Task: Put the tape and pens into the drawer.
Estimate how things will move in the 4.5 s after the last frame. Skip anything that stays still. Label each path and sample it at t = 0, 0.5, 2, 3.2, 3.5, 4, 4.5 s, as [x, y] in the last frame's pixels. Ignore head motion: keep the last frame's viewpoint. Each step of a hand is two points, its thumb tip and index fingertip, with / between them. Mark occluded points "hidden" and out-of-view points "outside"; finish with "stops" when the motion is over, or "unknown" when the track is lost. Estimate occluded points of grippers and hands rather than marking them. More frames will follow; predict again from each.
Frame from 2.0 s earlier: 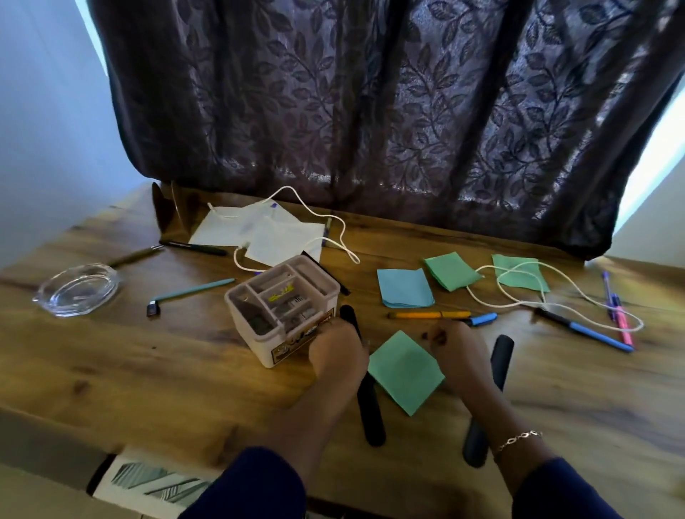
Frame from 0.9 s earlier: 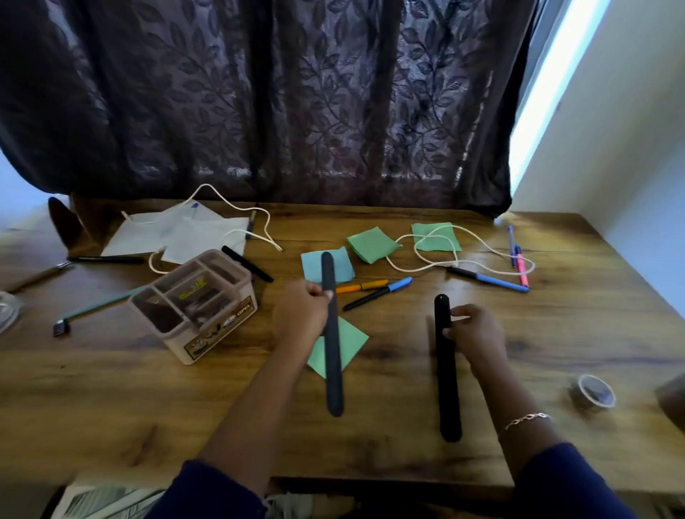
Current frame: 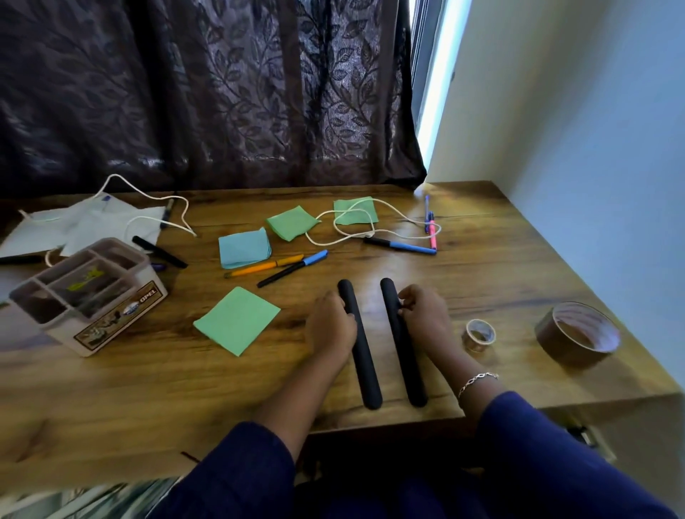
large brown tape roll: [577, 335] [577, 335] [577, 335] [577, 335] [577, 335] [575, 337] [587, 345]
wooden drawer: [396, 439] [396, 439] [435, 468] outside outside stops
left hand: [349, 308]/[340, 297] [428, 400]/[442, 405] outside outside outside [499, 460]/[485, 383] [494, 473]/[476, 391]
right hand: [402, 307]/[401, 292] [477, 363]/[469, 373] [483, 496]/[462, 493] outside outside [573, 337]/[590, 317] [563, 346]/[595, 317]

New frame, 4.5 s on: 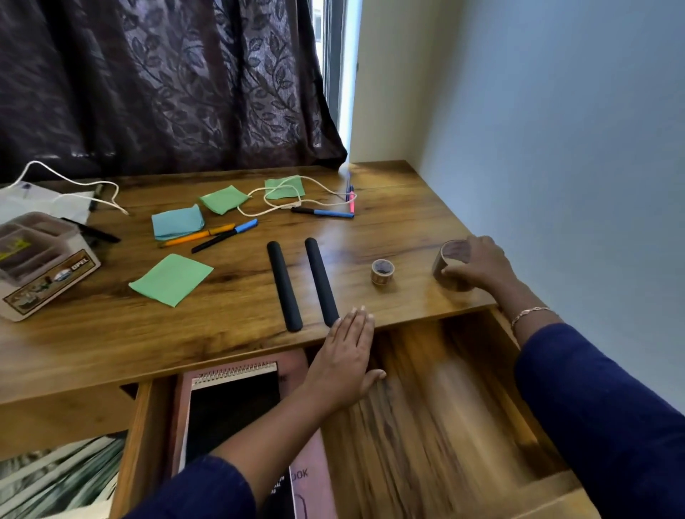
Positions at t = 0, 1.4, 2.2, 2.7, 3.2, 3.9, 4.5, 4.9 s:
flat black strip: [284, 286] [284, 286] [284, 286] [284, 286] [284, 286] [284, 277] [284, 276] [322, 303]
flat black strip: [322, 281] [322, 281] [322, 281] [322, 281] [322, 281] [321, 281] [315, 277] [350, 292]
large brown tape roll: [456, 265] [526, 428] stops
small tape roll: [382, 272] [382, 272] [405, 283] [484, 386] [488, 398] [495, 389] stops
left hand: [386, 361]/[372, 304] [423, 361]/[410, 305] [407, 314]/[396, 263] [451, 415]/[447, 355] [428, 415]/[421, 362] [292, 291]/[264, 286] [288, 293]/[277, 289] [328, 317]/[320, 307]
right hand: [442, 270]/[465, 247] [451, 365]/[449, 330] [403, 290]/[394, 271] [477, 377]/[477, 371] [488, 385]/[480, 369] [326, 281]/[332, 280] [320, 288]/[329, 280] [362, 305]/[360, 302]

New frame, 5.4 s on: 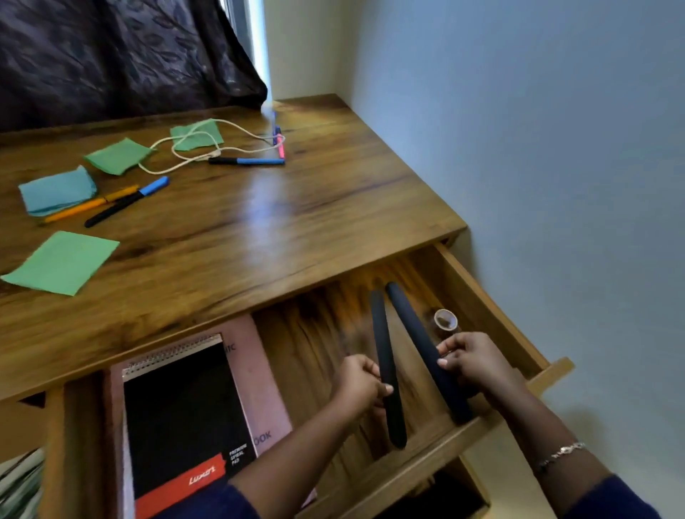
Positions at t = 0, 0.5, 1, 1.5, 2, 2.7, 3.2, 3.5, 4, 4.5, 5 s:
flat black strip: [386, 366] [392, 362] [392, 362] [404, 357] [410, 355] [399, 348] [399, 348] [399, 348] [399, 348] [399, 348] hidden
flat black strip: [427, 350] [414, 346] [416, 345] [418, 349] [422, 354] [410, 343] [410, 343] [410, 343] [410, 343] [410, 343] hidden
wooden drawer: [310, 396] [310, 396] [310, 396] [310, 396] [310, 396] [310, 396] [310, 396] [313, 397] [310, 394] [297, 357] [288, 317]
left hand: [385, 382]/[382, 373] [386, 375]/[389, 371] [404, 393]/[374, 325] [419, 385]/[388, 320] [424, 384]/[393, 318] [417, 373]/[390, 326] [393, 376]/[357, 322] [350, 428]/[316, 357] [345, 425]/[323, 408] [299, 360]/[285, 330] [259, 327]/[240, 284]
right hand: [439, 361]/[437, 357] [436, 348]/[427, 350] [412, 335]/[398, 323] [407, 327]/[383, 294] [399, 322]/[379, 295] [436, 334]/[409, 305] [400, 367]/[392, 361] [360, 404]/[353, 390] [347, 393]/[347, 391] [301, 351]/[299, 326] [273, 324]/[260, 274]

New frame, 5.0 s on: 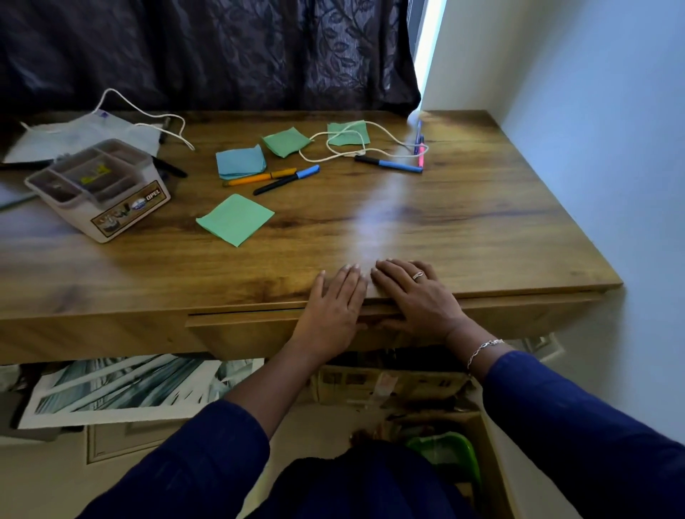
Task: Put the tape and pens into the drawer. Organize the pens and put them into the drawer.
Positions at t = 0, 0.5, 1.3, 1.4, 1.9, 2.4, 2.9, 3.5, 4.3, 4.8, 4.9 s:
orange pen: [260, 177] [260, 177] [260, 177] [260, 177] [260, 177] [260, 177] [252, 174] [262, 161] [306, 167] [332, 166] [333, 164]
black pen with blue cap: [286, 180] [286, 180] [286, 180] [286, 180] [286, 180] [286, 180] [286, 180] [279, 185] [306, 163] [334, 150] [335, 148]
blue pen with black cap: [389, 164] [389, 164] [389, 164] [389, 164] [389, 164] [389, 164] [389, 164] [389, 164] [391, 170] [355, 175] [352, 175]
left hand: [366, 319]/[359, 275] [363, 293]/[359, 274] [249, 221]/[225, 207] [242, 227]/[220, 208] [209, 191]/[199, 177] [222, 177]/[219, 155] [244, 163]/[237, 135] [253, 161]/[256, 159] [314, 162]/[317, 162] [347, 151]/[348, 150] [347, 151]/[349, 151]
right hand: [379, 320]/[379, 271] [365, 284]/[373, 277] [273, 215]/[269, 215] [265, 211]/[262, 208] [226, 175]/[224, 174] [262, 162]/[256, 160] [266, 179]/[256, 165] [297, 182]/[292, 183] [372, 175]/[371, 168] [347, 161]/[343, 151] [356, 160]/[351, 154]

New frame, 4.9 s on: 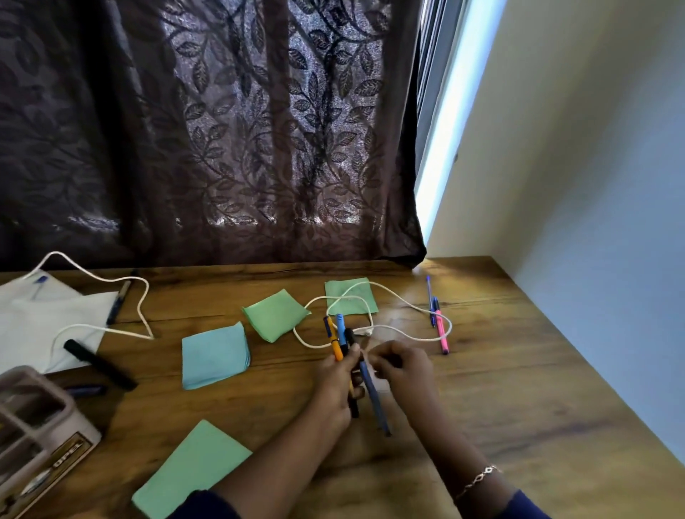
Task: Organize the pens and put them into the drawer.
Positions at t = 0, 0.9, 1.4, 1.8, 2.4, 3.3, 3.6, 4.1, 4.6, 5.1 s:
orange pen: [337, 351] [356, 332] [326, 325] [315, 331] [249, 346] outside outside outside outside outside
black pen with blue cap: [345, 349] [365, 330] [331, 320] [319, 324] [251, 341] outside outside outside outside outside
blue pen with black cap: [368, 382] [383, 358] [347, 352] [336, 357] [283, 370] outside outside outside outside outside
pink pen with dark cap: [441, 327] [395, 335] [350, 341] [339, 346] [286, 359] outside outside hidden hidden hidden
thin blue ballpoint pen: [430, 301] [430, 301] [429, 299] [446, 310] [300, 361] outside outside outside outside outside
black marker pen: [101, 365] [101, 365] [101, 365] [101, 365] [101, 365] [99, 359] [47, 329] outside outside outside
beige pen with blue cap: [120, 299] [120, 299] [120, 299] [120, 299] [120, 299] [120, 299] [120, 299] [120, 299] [116, 310] outside
left hand: [359, 346]/[363, 352] [383, 333]/[391, 327] [353, 328]/[357, 326] [346, 335]/[347, 332] [286, 338]/[290, 337] outside outside outside outside outside
right hand: [371, 360]/[367, 360] [408, 370]/[411, 372] [441, 298]/[419, 288] [460, 314]/[459, 310] [289, 344]/[286, 346] [100, 360]/[119, 355] [47, 338]/[41, 343] [100, 277]/[122, 274] [108, 309]/[105, 307] outside

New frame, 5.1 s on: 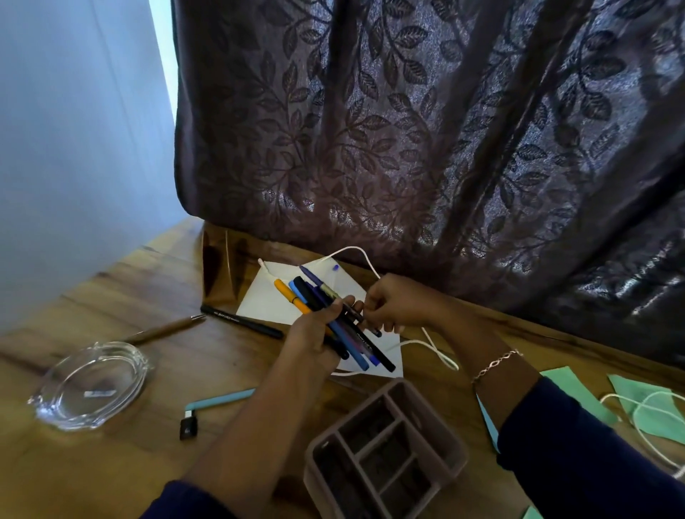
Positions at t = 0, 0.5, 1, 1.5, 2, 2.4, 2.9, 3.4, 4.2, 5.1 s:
orange pen: [302, 306] [416, 300] outside outside outside outside outside stops
black pen with blue cap: [303, 296] [430, 303] outside outside hidden hidden hidden outside stops
blue pen with black cap: [334, 325] [422, 357] outside outside outside outside outside outside stops
thin blue ballpoint pen: [349, 330] [437, 359] outside outside outside outside outside outside stops
black marker pen: [364, 339] [439, 393] hidden hidden hidden hidden outside outside stops
beige pen with blue cap: [339, 301] [460, 349] outside outside outside outside outside outside stops
left hand: [348, 303]/[351, 300] [465, 355]/[469, 324] outside/[684, 485] outside outside outside outside outside outside unknown
right hand: [366, 319]/[366, 322] [423, 331]/[395, 318] outside outside outside outside outside outside outside unknown

